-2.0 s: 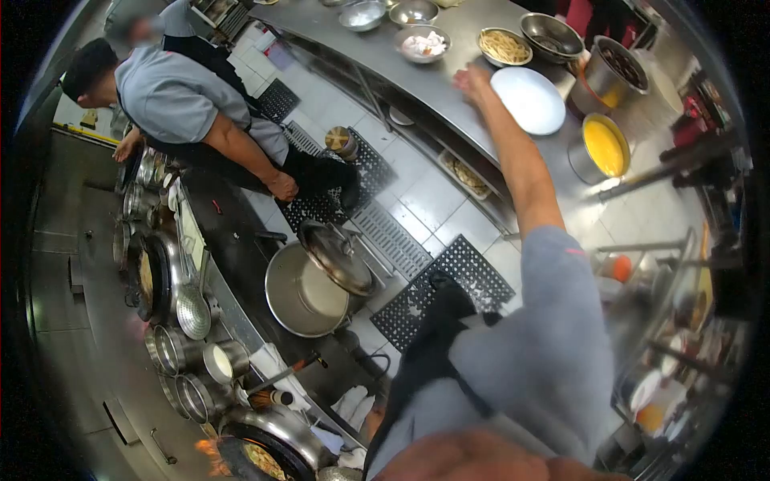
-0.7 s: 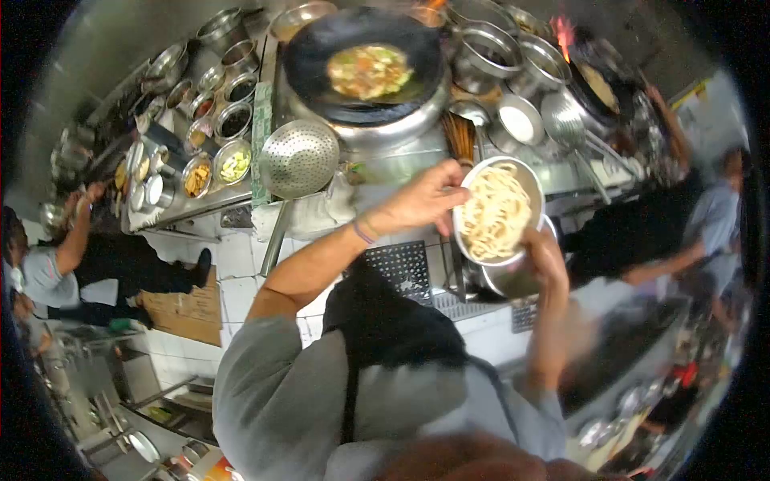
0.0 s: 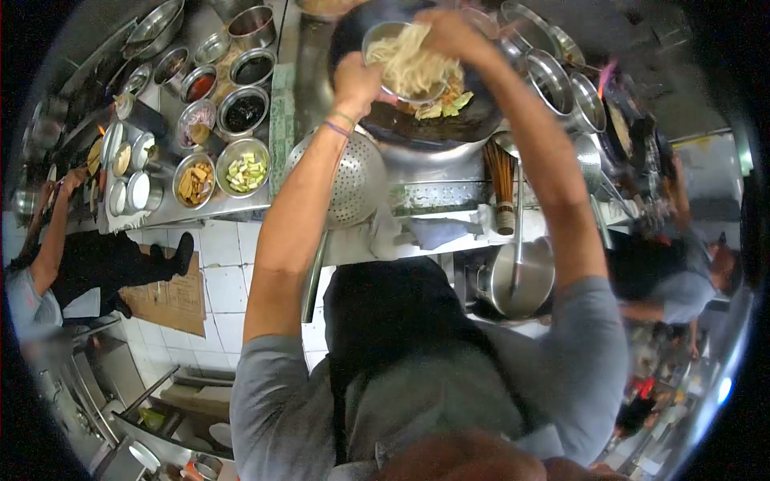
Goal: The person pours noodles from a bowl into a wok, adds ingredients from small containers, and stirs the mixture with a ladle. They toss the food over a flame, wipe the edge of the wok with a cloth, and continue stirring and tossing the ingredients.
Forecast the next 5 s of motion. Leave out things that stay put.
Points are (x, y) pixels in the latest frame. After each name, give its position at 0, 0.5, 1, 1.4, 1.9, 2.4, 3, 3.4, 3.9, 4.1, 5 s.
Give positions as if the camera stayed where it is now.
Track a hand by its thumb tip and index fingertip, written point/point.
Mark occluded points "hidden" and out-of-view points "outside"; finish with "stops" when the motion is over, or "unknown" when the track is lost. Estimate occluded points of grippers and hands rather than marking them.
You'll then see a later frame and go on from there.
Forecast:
steel noodle bowl: (404, 64) (408, 47) (411, 36) (424, 38) (445, 23) (548, 308) hidden hidden hidden hidden hidden
thick pale noodles: (408, 60) (419, 69) (428, 77) (422, 78) stops
small seasoning bottle with tan cap: (201, 135) (201, 135) (201, 135) (201, 135) (201, 135) hidden hidden hidden (198, 133) (209, 84) (417, 43)

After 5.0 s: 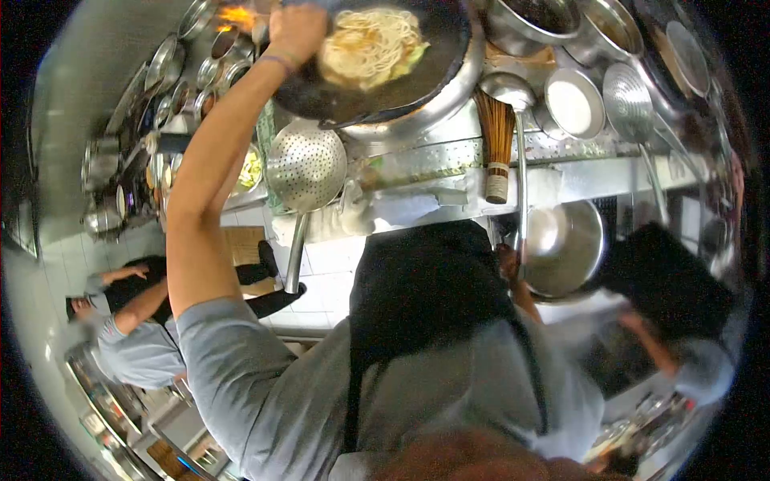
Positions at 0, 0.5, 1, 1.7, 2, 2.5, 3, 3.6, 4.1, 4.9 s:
black wok: (367, 54) (367, 54) (367, 54) (367, 54) (367, 54) (367, 54) (367, 54) (367, 54) (367, 54) (391, 63)
small seasoning bottle with tan cap: (315, 24) (250, 76) (200, 154) (207, 150) stops
small dark sauce bottle: hidden hidden hidden (165, 168) (177, 89) (326, 22) (257, 45) (165, 166) (187, 171) (187, 171)
left hand: (306, 27)/(306, 24) (254, 91)/(232, 78) (205, 151)/(193, 154) (175, 156)/(167, 160) (197, 87)/(179, 76) (330, 27)/(328, 27) (279, 50)/(252, 34) (173, 161)/(163, 165) (189, 170)/(178, 175) (363, 159)/(358, 164)
right hand: (524, 248)/(506, 253) (616, 264)/(605, 273) (620, 257)/(613, 268) (468, 245)/(466, 248) (477, 240)/(475, 240) (499, 234)/(495, 234) (510, 231)/(506, 231) (496, 246)/(496, 244) (460, 264)/(465, 256) (516, 230)/(517, 214)

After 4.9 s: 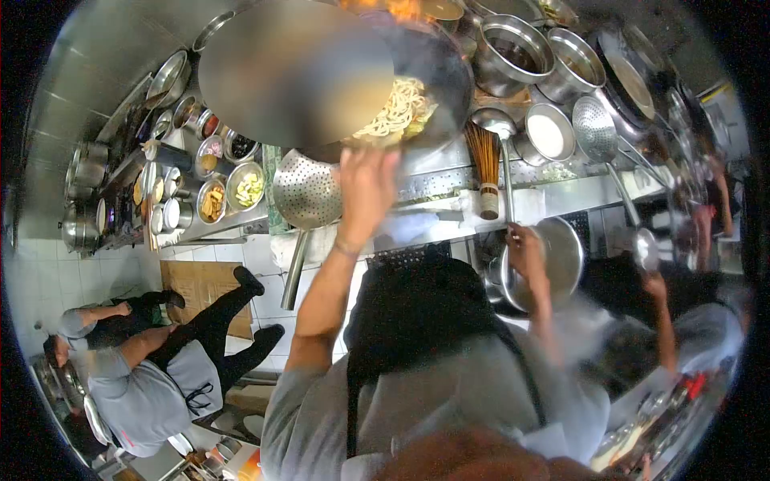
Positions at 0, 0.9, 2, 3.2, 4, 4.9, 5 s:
black wok: (403, 94) (376, 76) stops
handful of green vegetables: hidden hidden hidden hidden (630, 372) (375, 56) (383, 63)
left hand: (395, 157)/(388, 163) (433, 351)/(440, 347) (645, 469)/(648, 470) unknown
right hand: (510, 238)/(509, 224) (468, 375)/(474, 367) outside outside (603, 476)/outside (505, 316)/(514, 305) (503, 316)/(513, 306)

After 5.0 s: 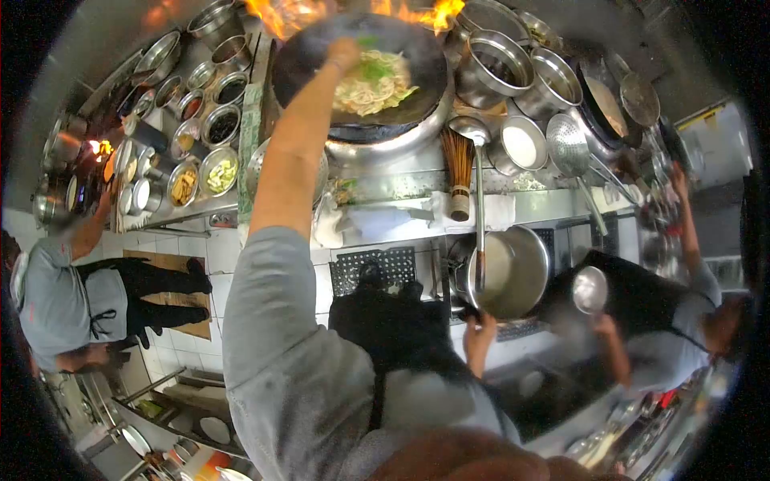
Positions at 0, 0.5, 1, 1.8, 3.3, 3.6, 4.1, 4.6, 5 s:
long steel ladle: (479, 202) (477, 187) (474, 191) (470, 116) (438, 116) (430, 122) (436, 127) (496, 77) (516, 22)
left hand: (363, 46)/(351, 48) (354, 48)/(341, 48) (348, 91)/(342, 94) (380, 135)/(366, 141) (382, 125)/(373, 129) (385, 125)/(375, 129) (384, 127)/(374, 134) (338, 223)/(339, 217) (332, 370)/(330, 369)
right hand: (471, 317)/(481, 308) (480, 265)/(479, 256) (471, 252)/(476, 246) (526, 180)/(527, 148) (446, 189)/(455, 167) (445, 197)/(453, 178) (474, 198)/(477, 174) (484, 119)/(488, 110) (507, 22)/(505, 24)

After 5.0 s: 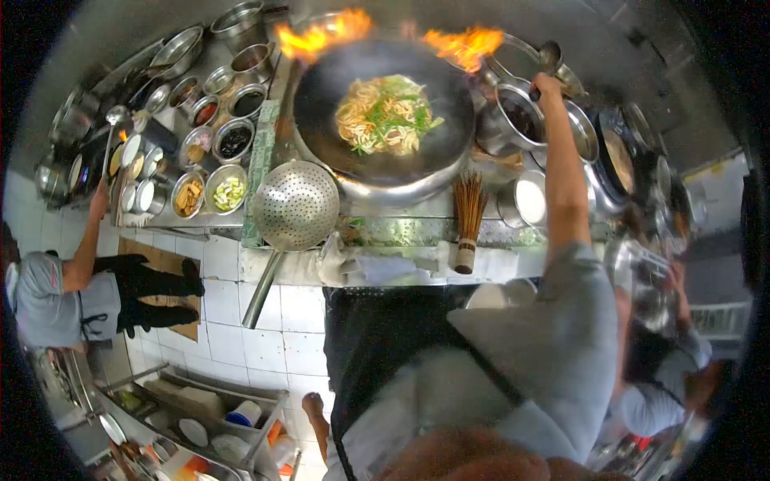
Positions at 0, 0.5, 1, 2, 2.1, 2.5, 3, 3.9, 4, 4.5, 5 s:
black wok: (384, 111) (384, 111) (384, 111) (384, 111) (384, 111) (384, 111) (384, 111) (373, 124) (374, 132) (380, 124) (378, 126)
long steel ladle: (544, 70) (536, 56) (535, 47) (569, 131) (578, 146) (559, 160) (554, 172) (489, 252) (490, 253) (489, 250) (492, 242)
left hand: (318, 394)/(316, 393) (332, 384)/(331, 381) (299, 370)/(310, 379) (328, 375)/(330, 376) (328, 375)/(328, 377) (328, 371)/(326, 369) (328, 372)/(329, 375) (396, 204)/(379, 209) (396, 210)/(380, 216) (405, 188)/(394, 191) (309, 337)/(311, 336)
right hand: (537, 73)/(535, 74) (527, 62)/(526, 65) (532, 60)/(532, 65) (569, 112)/(567, 116) (572, 117)/(573, 124) (562, 138)/(557, 135) (542, 194)/(541, 192) (472, 292)/(478, 291) (473, 291)/(479, 291) (471, 294)/(479, 290) (478, 288)/(489, 285)

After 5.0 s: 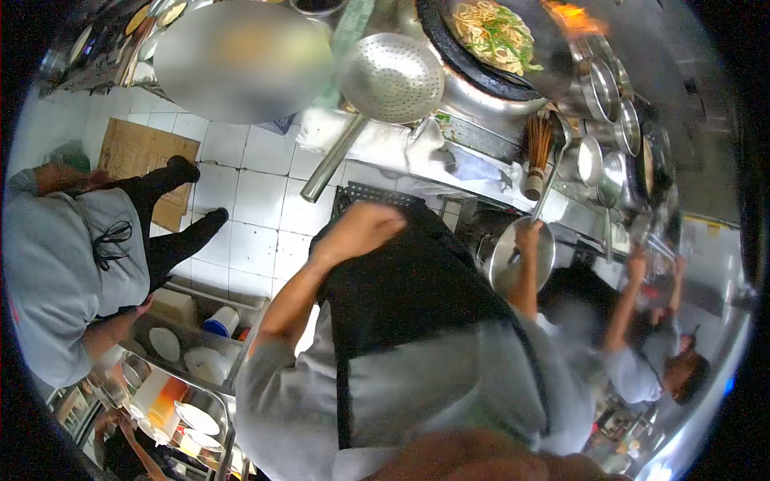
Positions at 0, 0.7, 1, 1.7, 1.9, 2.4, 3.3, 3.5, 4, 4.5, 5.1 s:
large perforated steel strainer: (392, 78) outside (367, 16) (395, 81) (397, 82) (396, 83) (376, 58) (387, 73) (395, 78) stops
bamboo wok brush: (538, 156) (538, 156) (538, 156) (538, 153) (540, 152) (464, 118) (535, 163) (552, 159) (542, 167) stops
light blue cloth: (473, 167) (473, 167) (473, 167) (473, 167) (473, 167) (473, 167) (473, 167) (473, 167) (456, 166) (441, 178) (448, 143)
left hand: (402, 221)/(400, 221) (372, 99)/(355, 93) (359, 139)/(355, 131) (355, 171)/(349, 176) (346, 166)/(340, 170) (343, 172)/(339, 160) (375, 183)/(370, 174) (369, 179)/(367, 173) (376, 152)/(363, 139) (328, 187)/(324, 178) (417, 214)/(407, 205)
right hand: (522, 221)/(531, 222) (522, 221)/(532, 222) (524, 223)/(534, 223) (534, 205)/(538, 179) (537, 192)/(539, 173) (485, 130)/(496, 117) (545, 219)/(555, 200) (553, 215)/(563, 196) (475, 182)/(472, 158) (450, 209)/(440, 190) (477, 162)/(460, 149)

